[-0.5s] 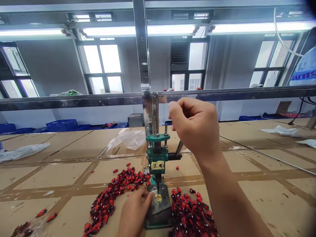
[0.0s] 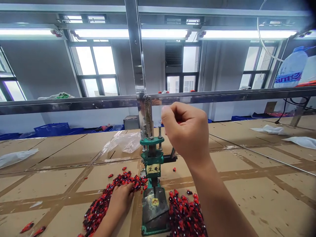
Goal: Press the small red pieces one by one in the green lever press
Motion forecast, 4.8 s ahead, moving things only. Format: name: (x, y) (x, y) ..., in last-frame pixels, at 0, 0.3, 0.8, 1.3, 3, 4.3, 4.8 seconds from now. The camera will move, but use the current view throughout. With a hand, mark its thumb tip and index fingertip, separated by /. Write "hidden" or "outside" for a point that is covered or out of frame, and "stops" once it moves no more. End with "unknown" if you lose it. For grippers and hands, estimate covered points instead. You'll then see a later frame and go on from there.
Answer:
metal press lever with red knob: (173, 151) (175, 154) (181, 153) (177, 150) (158, 176) (173, 145) (163, 182)
small red and black piece: hidden (134, 189) (141, 189) (155, 199) hidden hidden hidden
left hand: (131, 192)/(135, 186) (132, 197)/(137, 193) (140, 190)/(141, 185) (157, 203)/(154, 201) (154, 203)/(155, 201) (157, 200)/(155, 197) (156, 201)/(156, 200)
right hand: (165, 109)/(170, 129) (167, 111)/(172, 132) (165, 107)/(176, 126) (165, 105)/(174, 124) (155, 199)/(157, 203) (160, 107)/(163, 125) (149, 215)/(156, 223)

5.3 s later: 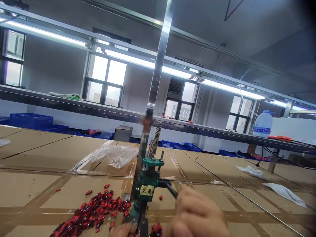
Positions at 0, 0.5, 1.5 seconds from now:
metal press lever with red knob: (173, 190) (178, 176) (181, 179)

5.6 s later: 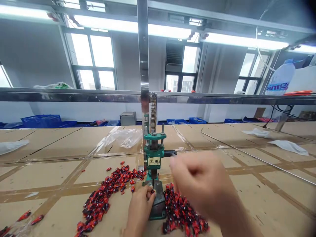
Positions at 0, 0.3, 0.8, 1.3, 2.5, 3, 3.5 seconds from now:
metal press lever with red knob: (174, 155) (173, 142) (175, 142) (177, 142) hidden (177, 144) (180, 146)
left hand: (152, 193)/(153, 195) (161, 200)/(162, 196) (120, 194)/(126, 191) (150, 196)/(150, 186) (151, 194)/(152, 193) (137, 185)/(139, 187) (140, 189)/(140, 188)
right hand: (171, 161)/(181, 191) (164, 112)/(173, 126) (168, 114)/(175, 128) (168, 112)/(177, 127) unknown

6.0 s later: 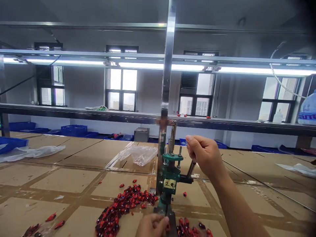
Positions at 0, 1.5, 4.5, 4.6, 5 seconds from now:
metal press lever with red knob: (192, 167) (200, 170) hidden hidden hidden
small red and black piece: hidden hidden (152, 195) (154, 200) (164, 223)
left hand: (160, 211)/(160, 218) (167, 221)/(165, 218) (153, 193)/(155, 195) unknown
right hand: (186, 136)/(193, 154) (191, 141)/(196, 156) (187, 184)/(191, 191) (188, 184)/(192, 192) (191, 184)/(193, 190)

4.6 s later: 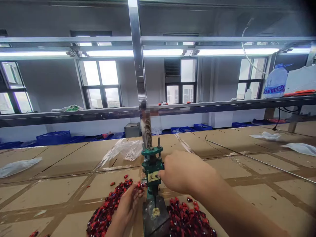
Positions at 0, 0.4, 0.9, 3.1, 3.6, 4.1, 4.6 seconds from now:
metal press lever with red knob: hidden hidden (176, 163) (173, 147) stops
small red and black piece: (143, 192) (154, 210) (157, 208) hidden hidden hidden hidden
right hand: (164, 173)/(170, 179) (167, 172)/(171, 177) (161, 160)/(170, 163) (154, 133)/(160, 135) (156, 132)/(159, 136) (156, 130)/(155, 128) (155, 130)/(153, 122)

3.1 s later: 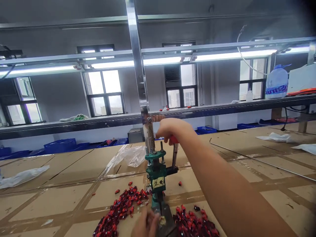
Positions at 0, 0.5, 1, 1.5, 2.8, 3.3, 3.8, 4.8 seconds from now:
metal press lever with red knob: (175, 151) (174, 151) (176, 150) (175, 150) (179, 185) (178, 173) (176, 156) (177, 156)
left hand: (150, 205)/(149, 212) (150, 192)/(149, 191) (154, 208)/(151, 202) (161, 220)/(160, 214) (162, 221)/(164, 218) (161, 220)/(162, 219) (151, 217)/(153, 220) (141, 195)/(140, 194)
right hand: (156, 138)/(162, 140) (158, 137)/(162, 141) (158, 135)/(157, 133) (157, 136)/(155, 127) (176, 218)/(178, 193) (158, 165)/(161, 158) (148, 129)/(156, 133) (150, 128)/(158, 132)

